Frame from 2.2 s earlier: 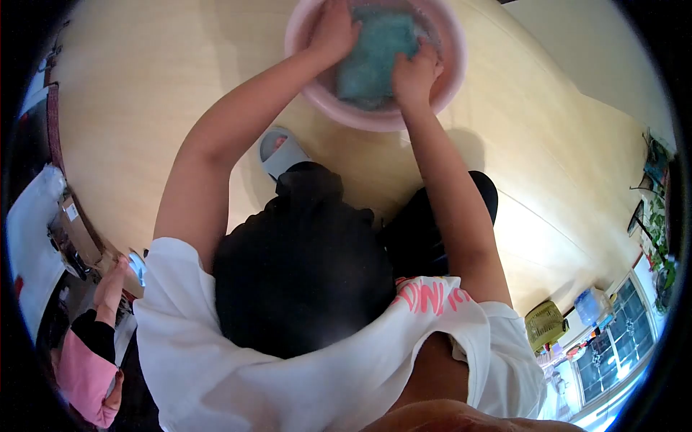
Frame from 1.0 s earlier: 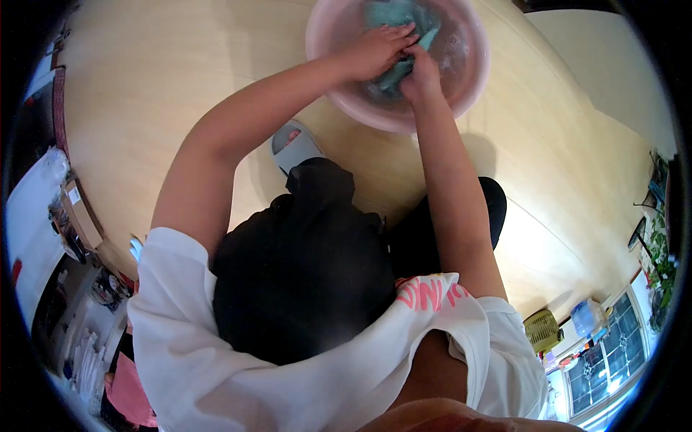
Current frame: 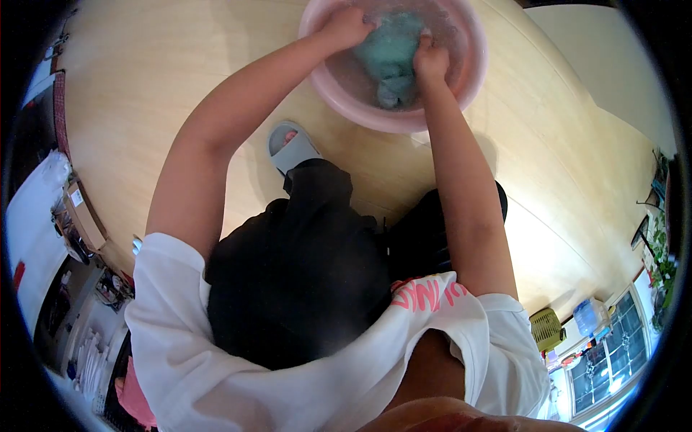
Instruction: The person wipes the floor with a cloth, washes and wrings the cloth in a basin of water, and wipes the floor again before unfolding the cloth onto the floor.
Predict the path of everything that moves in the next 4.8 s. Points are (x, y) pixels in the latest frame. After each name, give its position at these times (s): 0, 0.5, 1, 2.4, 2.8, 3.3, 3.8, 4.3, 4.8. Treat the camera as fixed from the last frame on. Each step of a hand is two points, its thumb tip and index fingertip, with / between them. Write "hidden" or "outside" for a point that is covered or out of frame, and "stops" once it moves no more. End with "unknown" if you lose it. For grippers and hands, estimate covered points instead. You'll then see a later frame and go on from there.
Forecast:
teal cloth: (390, 54) (400, 45) (407, 48) (390, 50) (390, 51) (391, 50) (394, 51) (393, 49) (398, 58)
left hand: (375, 23)/(369, 16) (376, 15)/(384, 19) (352, 9)/(360, 9) (369, 25)/(364, 23) (364, 24)/(361, 18) (364, 36)/(353, 23) (367, 29)/(347, 13) (357, 27)/(342, 11) (381, 62)/(395, 33)
right hand: (416, 35)/(425, 40) (377, 44)/(389, 20) (360, 36)/(370, 13) (386, 41)/(399, 30) (386, 40)/(397, 29) (391, 43)/(397, 33) (391, 42)/(397, 25) (387, 46)/(404, 22) (394, 57)/(398, 35)

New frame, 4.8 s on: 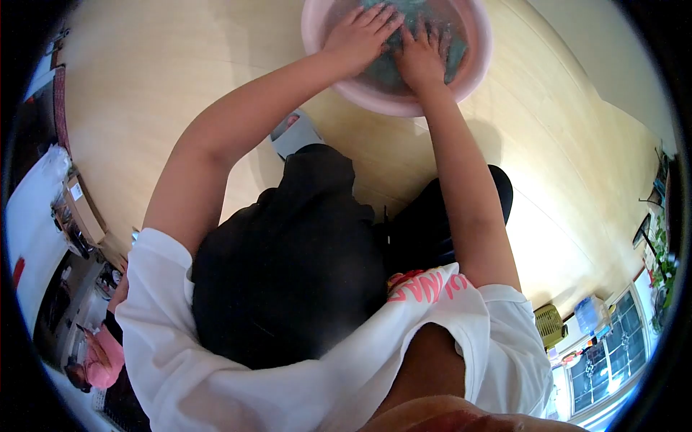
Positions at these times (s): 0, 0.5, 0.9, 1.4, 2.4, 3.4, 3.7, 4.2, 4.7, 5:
teal cloth: (402, 43) (392, 36) (384, 39) (391, 24) (401, 28) (402, 40) (395, 40) (385, 17) (398, 22) (400, 31)
left hand: (386, 47)/(399, 18) (378, 37)/(391, 18) (370, 32)/(379, 15) outside (389, 3)/(406, 13) (392, 0)/(405, 9) (381, 2)/(387, 4) (405, 9)/(395, 16) (400, 3)/(403, 12) outside
right hand: (399, 42)/(403, 21) (399, 47)/(406, 26) (398, 52)/(400, 29) (425, 14)/(413, 7) (417, 3)/outside (425, 28)/(399, 20) (413, 18)/(393, 17) (413, 16)/(400, 19) (418, 23)/(405, 19) (420, 14)/(398, 9)

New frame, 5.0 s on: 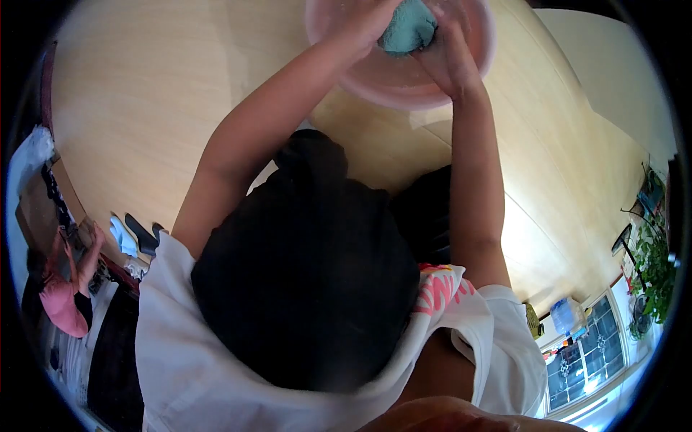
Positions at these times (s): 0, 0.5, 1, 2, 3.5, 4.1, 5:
teal cloth: (408, 26) (417, 34) (415, 29) (416, 31) (393, 35) (389, 26) (412, 38)
left hand: outside (438, 17)/(455, 11) outside outside/(434, 7) (436, 1)/(414, 20) outside/(409, 14) (461, 1)/(432, 16)
right hand: (430, 12)/(407, 4) (405, 33)/(400, 15) (400, 37)/(399, 34) (395, 41)/(398, 33) (360, 50)/(378, 43) (367, 30)/(382, 23) (387, 43)/(392, 49)

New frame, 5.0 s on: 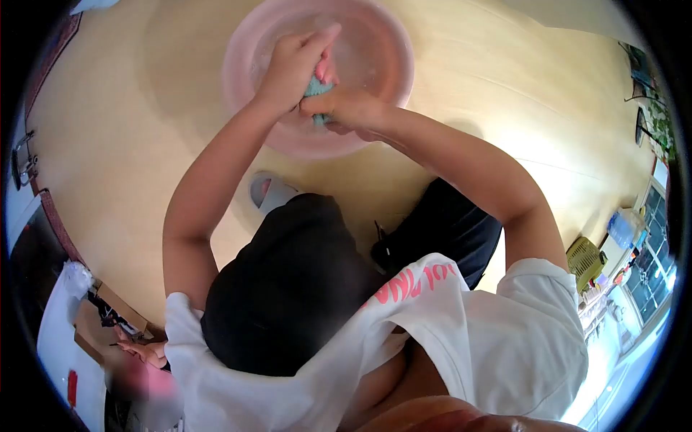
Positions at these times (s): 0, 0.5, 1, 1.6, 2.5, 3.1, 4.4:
teal cloth: (318, 93) (312, 92) (283, 84) (500, 84) (601, 202) (595, 205) (609, 211)
left hand: (336, 28)/(322, 60) (322, 37)/(316, 58) (272, 52)/(271, 40) (510, 76)/(494, 56) (604, 203)/(599, 201) (597, 204)/(599, 200) (612, 207)/(611, 202)
right hand: (301, 111)/(310, 111) (295, 103)/(306, 92) (351, 87)/(350, 52) (528, 226)/(527, 231) (494, 257)/(494, 262) (554, 238)/(551, 247) (615, 248)/(612, 243)

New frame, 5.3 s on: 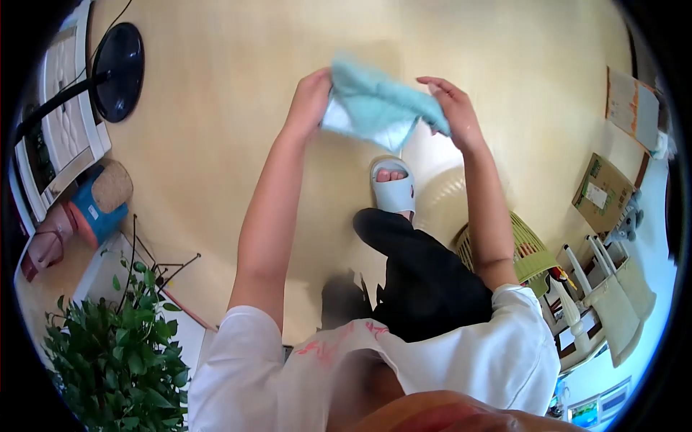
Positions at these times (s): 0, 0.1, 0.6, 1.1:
teal cloth: (378, 105) (373, 83) (346, 86) (326, 62)
left hand: (337, 72)/(346, 77) (335, 64)/(337, 72) (301, 96)/(295, 94) (322, 63)/(297, 45)
right hand: (433, 86)/(419, 86) (430, 79)/(422, 84) (357, 82)/(363, 60) (374, 49)/(382, 37)

